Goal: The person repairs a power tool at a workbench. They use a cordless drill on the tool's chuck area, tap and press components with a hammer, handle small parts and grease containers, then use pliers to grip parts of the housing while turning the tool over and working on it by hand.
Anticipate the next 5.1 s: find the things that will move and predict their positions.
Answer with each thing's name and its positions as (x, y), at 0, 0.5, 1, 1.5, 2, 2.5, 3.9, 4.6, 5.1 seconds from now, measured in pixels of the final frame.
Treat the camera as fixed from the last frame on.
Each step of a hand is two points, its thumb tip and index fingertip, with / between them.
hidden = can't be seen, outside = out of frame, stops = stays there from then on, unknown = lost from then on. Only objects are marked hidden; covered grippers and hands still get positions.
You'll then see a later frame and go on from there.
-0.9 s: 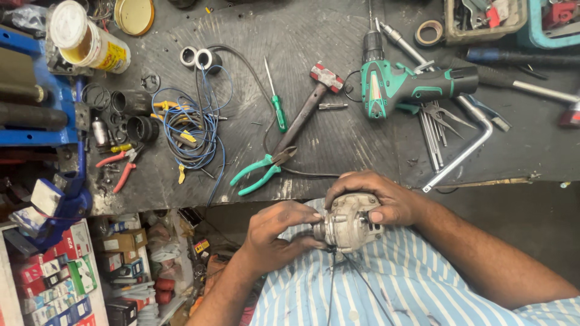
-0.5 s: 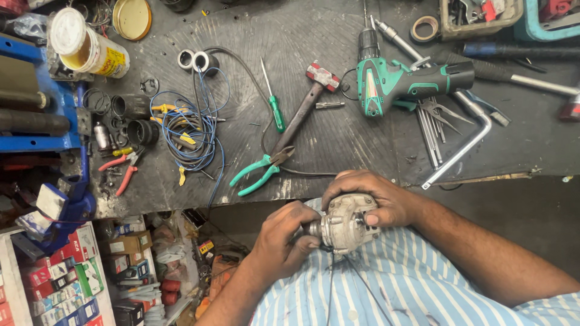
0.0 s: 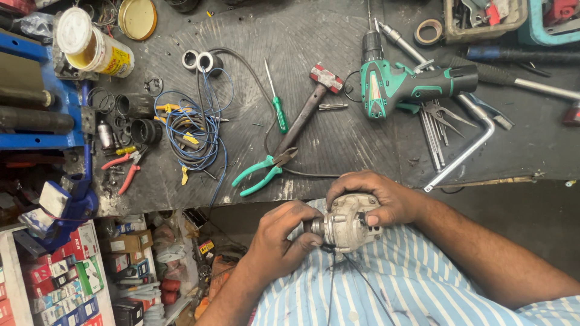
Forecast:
grey metal power tool housing with spindle: (350, 223) (341, 221) (335, 220) (336, 219) (336, 216) stops
left hand: (325, 241)/(317, 216) (317, 246)/(306, 217) (313, 243)/(304, 214) (310, 242)/(304, 211) (308, 239)/(301, 211) (306, 222)/(310, 217) (313, 238)/(303, 209) (317, 239)/(308, 208) (317, 240)/(309, 208)
right hand: (371, 224)/(332, 204) (357, 221)/(325, 203) (346, 221)/(324, 189) (350, 214)/(330, 179) (355, 208)/(330, 175) (356, 212)/(332, 176) (359, 213)/(334, 180) (356, 208)/(333, 178) (356, 209)/(332, 180)

